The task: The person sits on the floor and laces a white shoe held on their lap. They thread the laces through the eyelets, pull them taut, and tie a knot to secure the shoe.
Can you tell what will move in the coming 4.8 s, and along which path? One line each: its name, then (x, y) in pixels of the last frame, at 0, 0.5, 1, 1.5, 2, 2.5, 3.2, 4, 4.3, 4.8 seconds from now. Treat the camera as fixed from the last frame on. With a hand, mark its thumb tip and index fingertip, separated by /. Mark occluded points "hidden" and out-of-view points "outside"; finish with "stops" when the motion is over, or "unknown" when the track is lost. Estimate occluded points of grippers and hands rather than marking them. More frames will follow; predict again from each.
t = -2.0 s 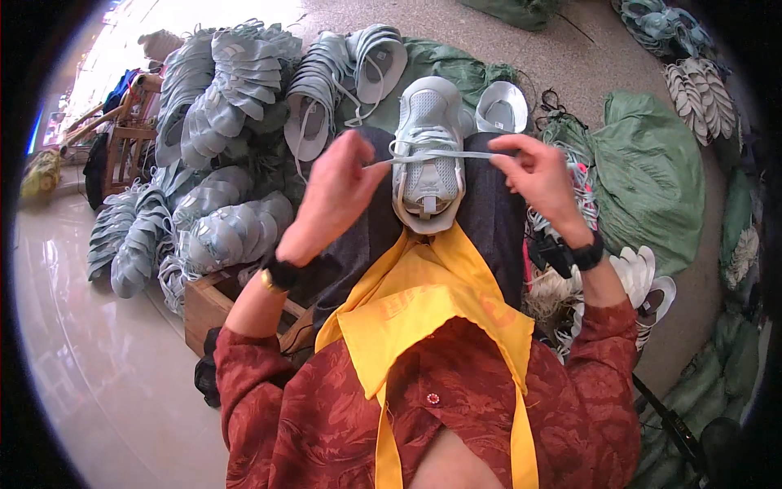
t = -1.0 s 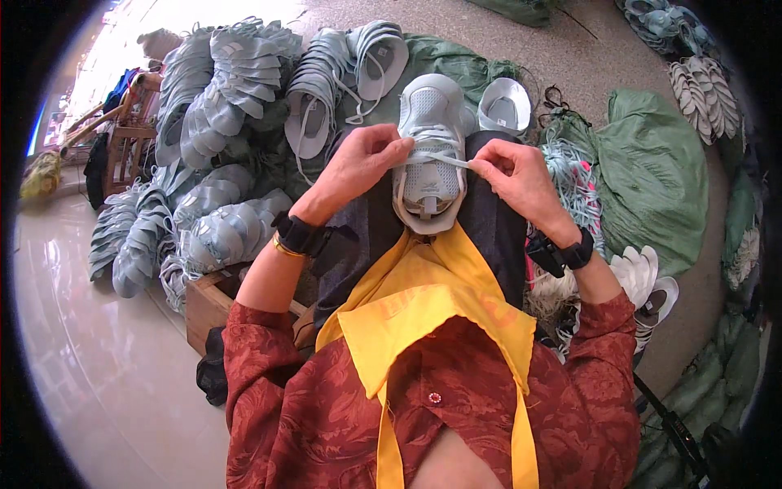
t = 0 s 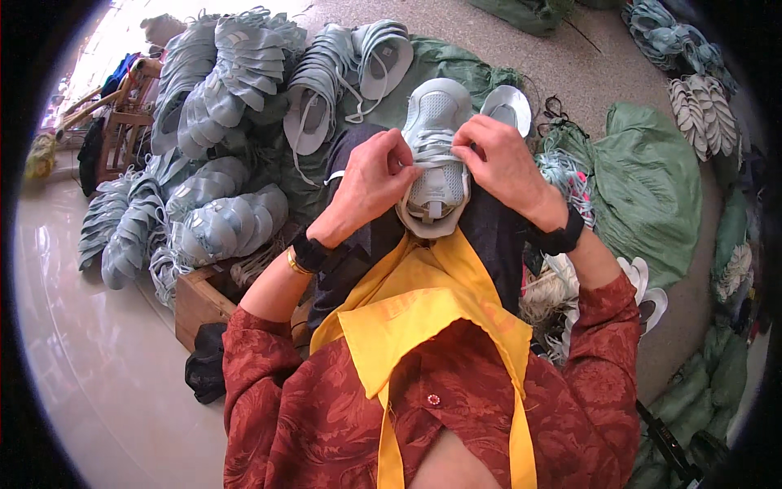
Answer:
white mesh shoe: (435, 156) (435, 157) (437, 157) (436, 157) (435, 157) (435, 157) (436, 158) (435, 158) (436, 158) (430, 174)
pale flat shoelace: (434, 153) (434, 152) (437, 155) (438, 152) (436, 152) (435, 160) (436, 156) (436, 159) (437, 157) (419, 171)
left hand: (420, 168)/(402, 163) (417, 169)/(400, 167) (420, 174)/(405, 166) (421, 173)/(407, 168) (417, 180)/(406, 171) (392, 183)/(381, 176) (392, 160)/(387, 157) (395, 183)/(389, 180) (381, 182)/(380, 182) (393, 183)/(387, 179)
right hand: (454, 147)/(460, 139) (455, 143)/(453, 148) (463, 149)/(458, 144) (464, 151)/(465, 150) (459, 153)/(459, 141) (475, 175)/(475, 164) (482, 160)/(487, 155) (502, 170)/(505, 162) (505, 147)/(504, 141) (418, 161)/(419, 157)

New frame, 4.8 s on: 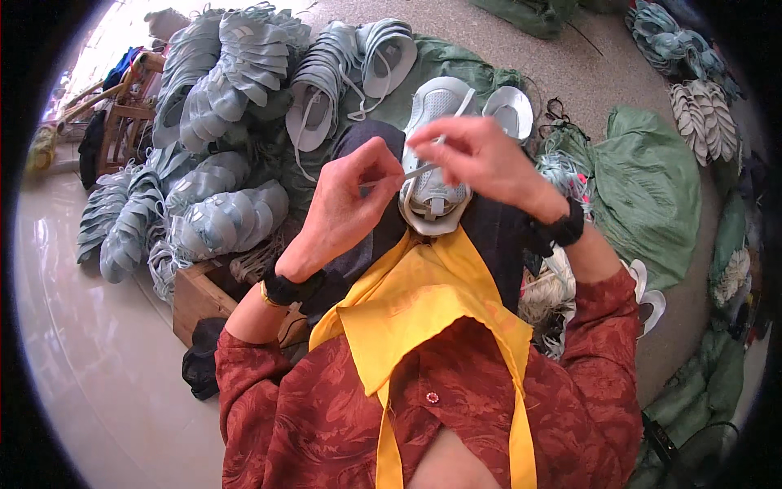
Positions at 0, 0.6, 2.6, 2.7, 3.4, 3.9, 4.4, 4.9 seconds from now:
white mesh shoe: (435, 171) (438, 156) (446, 132) (445, 132) (440, 157) stops
pale flat shoelace: (424, 167) (443, 165) (435, 168) (434, 169) (436, 148) stops
left hand: (398, 179)/(392, 175) (388, 178)/(384, 178) (427, 175)/(419, 166) (428, 176)/(420, 167) (422, 169)/(416, 157) (424, 166)/(421, 158) (426, 162)/(422, 153) (416, 157)/(410, 153)
right hand: (423, 158)/(424, 154) (506, 189)/(518, 196) (445, 177)/(436, 162) (445, 178)/(436, 164) (465, 166)/(468, 164) (451, 162)/(453, 163) (452, 161)/(452, 158) (457, 157)/(460, 154)

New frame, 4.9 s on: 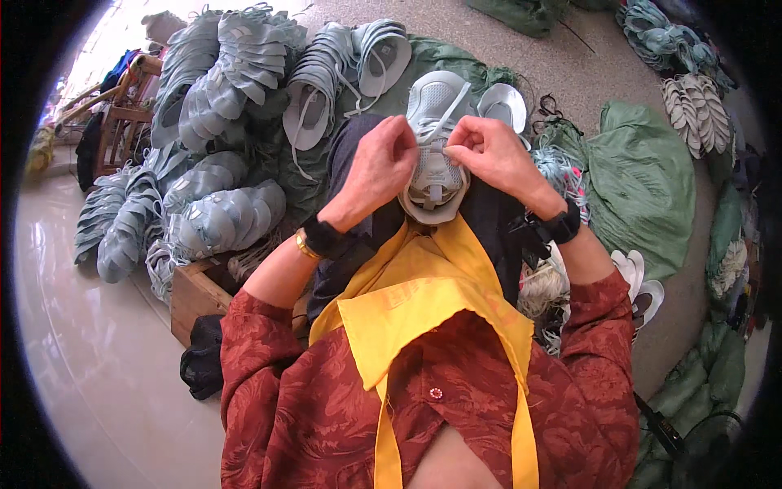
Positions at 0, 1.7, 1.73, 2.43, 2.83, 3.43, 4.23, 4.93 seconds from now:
pale flat shoelace: (433, 134) (419, 148) (419, 147) (442, 144) (456, 147) (431, 137) stops
left hand: (412, 149)/(406, 145) (317, 163)/(315, 143) (344, 160)/(345, 137) (423, 154)/(426, 134) (440, 150)/(432, 139) (345, 109)/(330, 119) (421, 167)/(419, 167) (415, 158)/(409, 155)
right hand: (453, 148)/(455, 145) (447, 135)/(447, 131) (447, 137)/(447, 133) (483, 151)/(484, 146) (516, 167)/(515, 158) (544, 170)/(544, 163) (451, 173)/(453, 160) (446, 173)/(453, 160)

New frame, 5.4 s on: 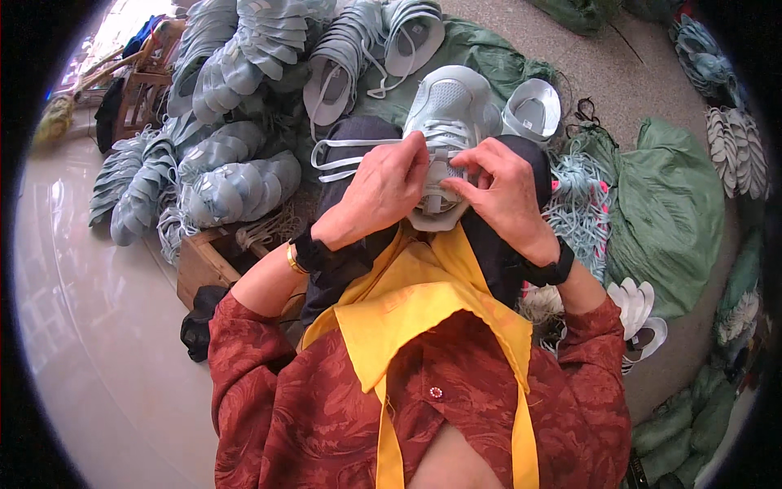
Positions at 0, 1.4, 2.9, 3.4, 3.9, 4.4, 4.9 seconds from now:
left hand: (421, 161)/(417, 157) (434, 152)/(433, 150) (408, 160)/(409, 144) (394, 158)/(386, 154) (361, 159)/(354, 157) (261, 161)/(258, 161) (205, 162)/(199, 162)
right hand: (450, 183)/(460, 165) (467, 165)/(470, 160) (675, 225)/(671, 217) (490, 174)/(489, 159) (539, 176)/(540, 172) (614, 217)/(612, 209) (631, 234)/(629, 226)

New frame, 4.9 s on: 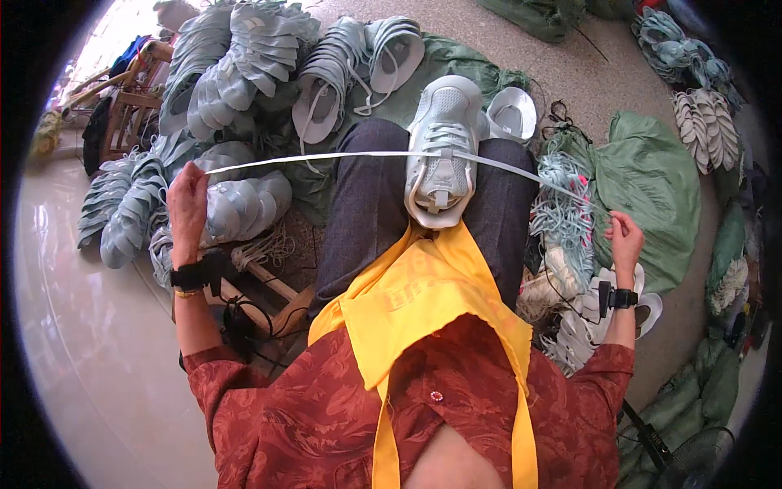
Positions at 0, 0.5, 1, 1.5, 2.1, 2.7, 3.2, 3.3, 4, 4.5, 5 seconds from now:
left hand: (203, 175)/(198, 175) (198, 170)/(194, 169) (219, 79)/(216, 82) (389, 142)/(384, 146) (389, 167)/(384, 171) (401, 158)/(393, 159) (402, 156)/(398, 156) (403, 158)/(398, 157) (410, 154)/(401, 150) (413, 156)/(408, 154) (422, 172)/(413, 154)
right hand: (614, 218)/(611, 211) (601, 216)/(600, 219) (630, 139)/(620, 131) (485, 147)/(484, 146) (484, 158)/(484, 154) (478, 161)/(489, 156) (478, 169)/(484, 159) (474, 172)/(482, 159) (480, 172)/(480, 158) (477, 169)/(472, 161) (472, 168)/(467, 162)

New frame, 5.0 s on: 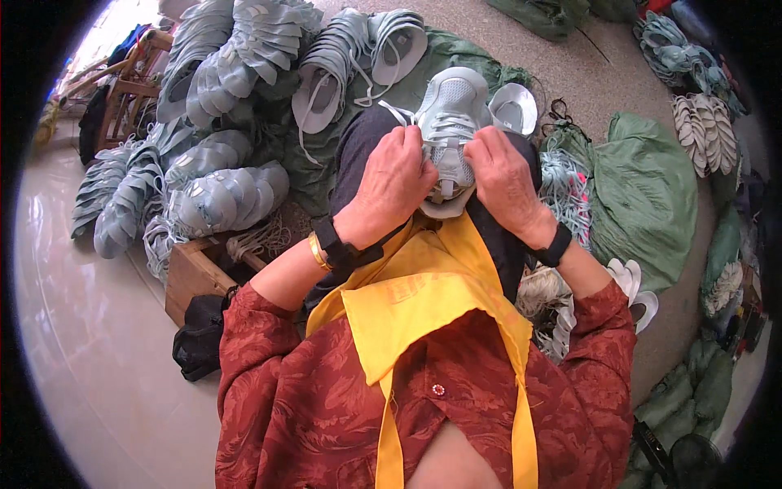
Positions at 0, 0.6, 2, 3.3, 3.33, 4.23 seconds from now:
white mesh shoe: (450, 141) (449, 124) (480, 156) (449, 142) stops
pale flat shoelace: (451, 131) (444, 124) (478, 130) (447, 157) (447, 157) (448, 144)
left hand: (426, 162)/(418, 143) (421, 160)/(415, 147) (461, 173)/(464, 154) (342, 166)/(328, 166) (345, 163)/(331, 161) (427, 144)/(412, 152)
right hand: (476, 159)/(472, 153) (432, 155)/(439, 150) (547, 136)/(522, 148) (570, 194)/(570, 200) (565, 191)/(567, 194) (469, 150)/(468, 151)

